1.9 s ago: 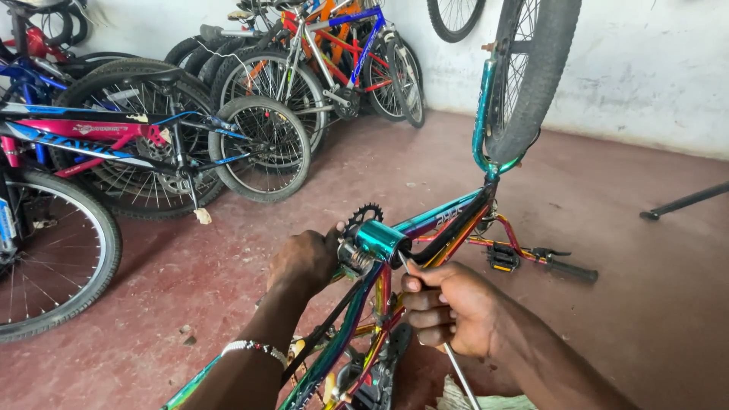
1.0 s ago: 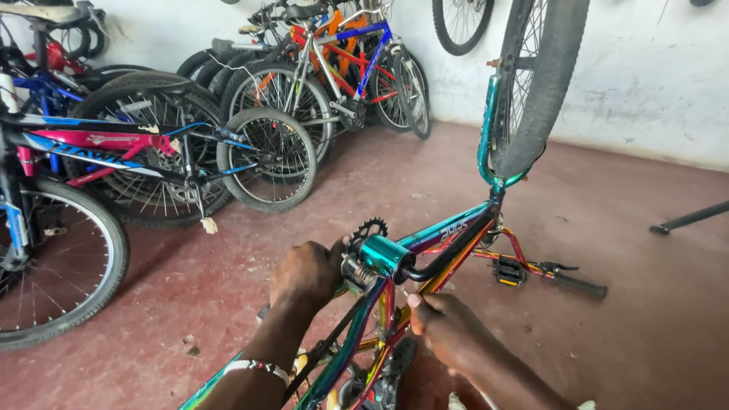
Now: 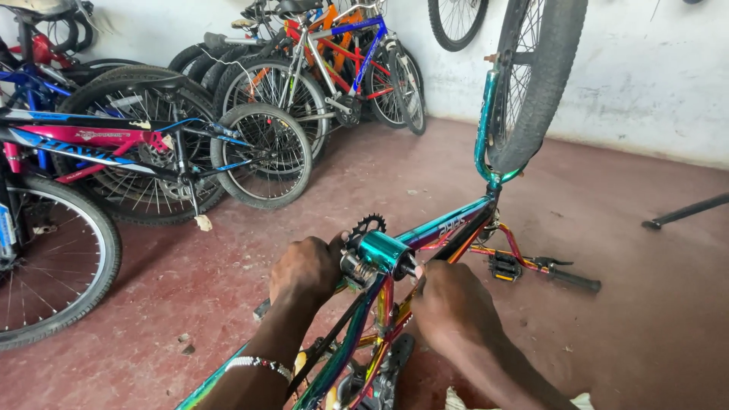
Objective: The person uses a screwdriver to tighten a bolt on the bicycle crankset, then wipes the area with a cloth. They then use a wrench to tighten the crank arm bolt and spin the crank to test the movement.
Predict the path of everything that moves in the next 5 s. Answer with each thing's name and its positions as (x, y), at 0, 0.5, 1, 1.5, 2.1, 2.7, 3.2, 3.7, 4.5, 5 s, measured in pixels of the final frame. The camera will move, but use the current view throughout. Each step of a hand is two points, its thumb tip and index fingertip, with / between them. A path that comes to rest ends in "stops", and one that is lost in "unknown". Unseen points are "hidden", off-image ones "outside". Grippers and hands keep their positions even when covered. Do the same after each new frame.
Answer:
long metal screwdriver: (419, 273) (413, 276) (408, 284) (409, 281) (411, 277) (479, 326) (442, 319) (499, 276) (478, 298) hidden
black crank with chainring: (412, 268) (415, 270) (419, 273) (420, 269) (422, 274) (423, 267) (420, 275) (431, 270) (424, 271) (418, 273)
left hand: (343, 234)/(325, 276) (342, 237)/(325, 278) (337, 252)/(329, 276) (342, 245)/(338, 274) (343, 242)/(326, 265) (324, 231)/(316, 243) (199, 192)/(223, 193) (236, 178)/(269, 185) (335, 225)/(353, 252) (361, 184)/(357, 189)
right hand: (425, 292)/(429, 292) (422, 300)/(423, 297) (419, 312)/(422, 308) (420, 313)/(422, 306) (417, 313)/(420, 310) (461, 262)/(462, 295) (422, 319)/(391, 307) (477, 218)/(457, 222) (453, 233)/(457, 259) unknown

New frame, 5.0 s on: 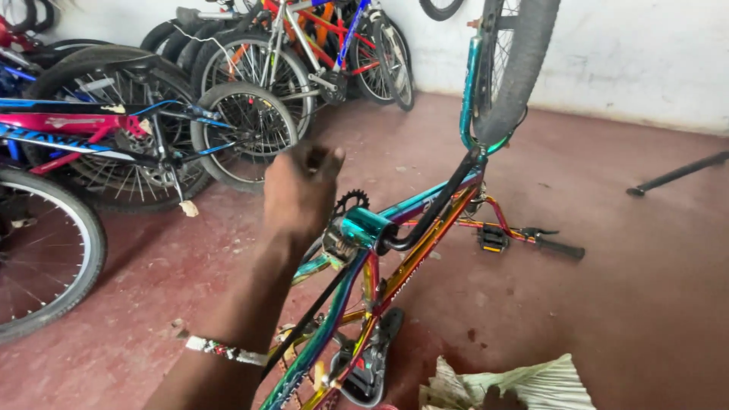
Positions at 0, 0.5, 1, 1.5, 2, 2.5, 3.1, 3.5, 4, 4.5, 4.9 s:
black crank with chainring: (401, 245) (400, 252) (400, 245) (401, 261) (407, 253) (439, 228) (407, 260) (411, 259) (465, 195) (412, 249) (413, 251)
crumpled cream rag: (447, 388) (434, 330) (394, 230) (403, 219) (394, 304) (363, 238) (427, 199) (365, 203) (361, 211) (384, 192) (381, 212)
left hand: (339, 156)/(336, 162) (326, 196)/(325, 239) (324, 205)/(329, 248) (331, 221)/(329, 248) (331, 214)/(328, 252) (330, 218)/(328, 252) (330, 222)/(333, 246) (334, 223)/(339, 246) (328, 222)/(334, 246) stops

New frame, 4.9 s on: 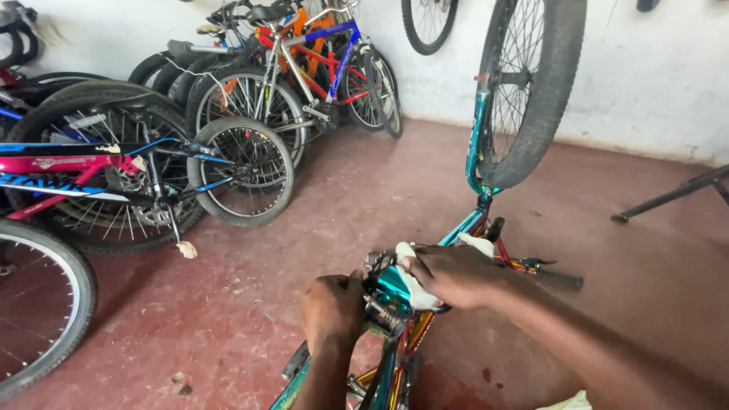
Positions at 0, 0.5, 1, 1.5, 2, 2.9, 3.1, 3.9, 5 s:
black crank with chainring: (439, 306) (467, 279) (463, 321) stops
crumpled cream rag: (417, 279) (425, 321) outside outside outside outside outside outside outside
white striped cloth: (567, 403) (567, 403) (567, 403) (567, 403) (567, 403) outside outside outside outside
left hand: (356, 276)/(359, 301) (356, 277)/(356, 301) (383, 261)/(379, 265) outside outside outside outside outside outside
right hand: (413, 268)/(418, 272) (425, 356)/(407, 314) outside/(501, 409) outside outside outside (482, 407)/(475, 405) outside outside

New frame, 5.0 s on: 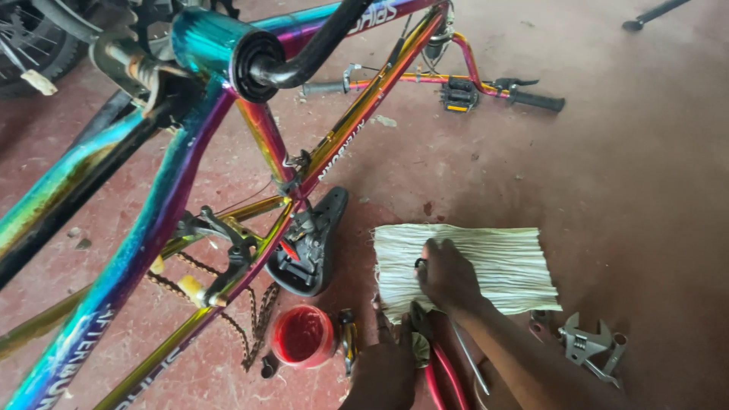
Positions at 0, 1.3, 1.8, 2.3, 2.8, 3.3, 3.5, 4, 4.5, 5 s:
black crank with chainring: (285, 75) (285, 75) (285, 75) (285, 75) (333, 105) (317, 98) (309, 97) (295, 93) (295, 96) (296, 102)
crumpled cream rag: (418, 347) (416, 326) (425, 254) (252, 238) (147, 77) (159, 76) (147, 72) (111, 68) (110, 68) (114, 74)
thin black washer: (421, 265) (426, 230) (440, 233) (449, 234) (453, 124) outside outside outside outside outside
black lock nut: hidden hidden hidden (464, 266) hidden hidden hidden (466, 23) (463, 30) (455, 27)
left hand: (401, 365)/(404, 314) (397, 267)/(404, 267) (434, 285)/(435, 279) (257, 134)/(239, 152) (168, 79)/(147, 73) (179, 93)/(192, 100) (165, 89)/(179, 101) (137, 64)/(156, 114) (135, 71)/(153, 120) (137, 76)/(150, 115)
right hand: (419, 270)/(425, 257) (447, 226)/(429, 226) (450, 236)/(435, 241) (468, 224)/(452, 234) outside outside outside outside outside outside

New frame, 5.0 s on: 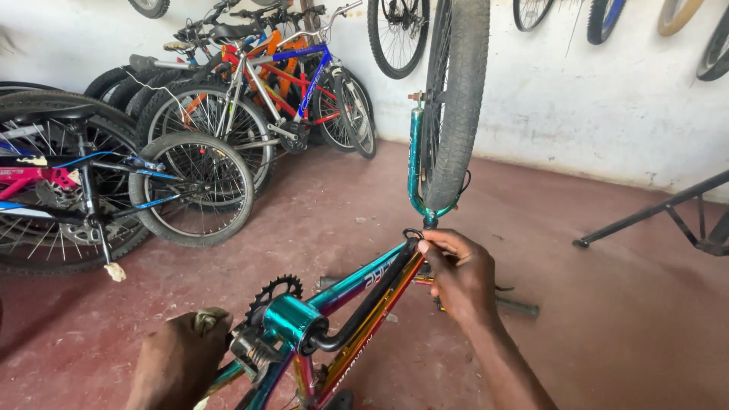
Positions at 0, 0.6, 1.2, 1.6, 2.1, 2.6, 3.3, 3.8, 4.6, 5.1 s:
black crank with chainring: (330, 344) (336, 339) (345, 326) (354, 319) (344, 317) (351, 320) stops
crumpled cream rag: (210, 321) (214, 321) (217, 314) (219, 309) (206, 306) (216, 309) stops
thin black washer: (412, 236) (398, 268) (355, 321) (338, 329) (324, 325) stops
black lock nut: (439, 301) (439, 317) (400, 363) hidden hidden hidden hidden hidden hidden hidden
left hand: (225, 325)/(222, 346) (227, 323)/(227, 352) (231, 318)/(226, 346) (230, 314)/(223, 331) (209, 312)/(211, 332) (217, 321)/(215, 331) (219, 324)/(216, 334) stops
right hand: (424, 250)/(423, 239) (430, 268)/(408, 270) (366, 326)/(351, 318) (345, 349)/(350, 338) (335, 349)/(354, 320) (333, 351)/(336, 319) (331, 350)/(337, 316) (332, 349)/(336, 319) (332, 348)/(334, 317) (324, 358)/(337, 316)

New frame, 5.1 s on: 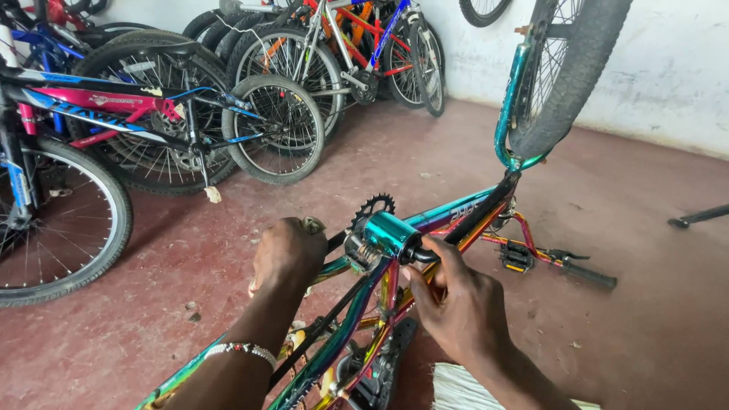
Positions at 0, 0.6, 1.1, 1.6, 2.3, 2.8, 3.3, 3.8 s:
black lock nut: hidden hidden hidden (479, 294) (534, 231) (514, 182) (483, 216) (428, 257)
right hand: (413, 273)/(428, 237) (416, 268)/(427, 240) (417, 264)/(429, 239) (477, 259)/(464, 276) (542, 232)/(533, 228) (526, 189)/(524, 183) (493, 227)/(494, 220) (442, 267)/(438, 261)

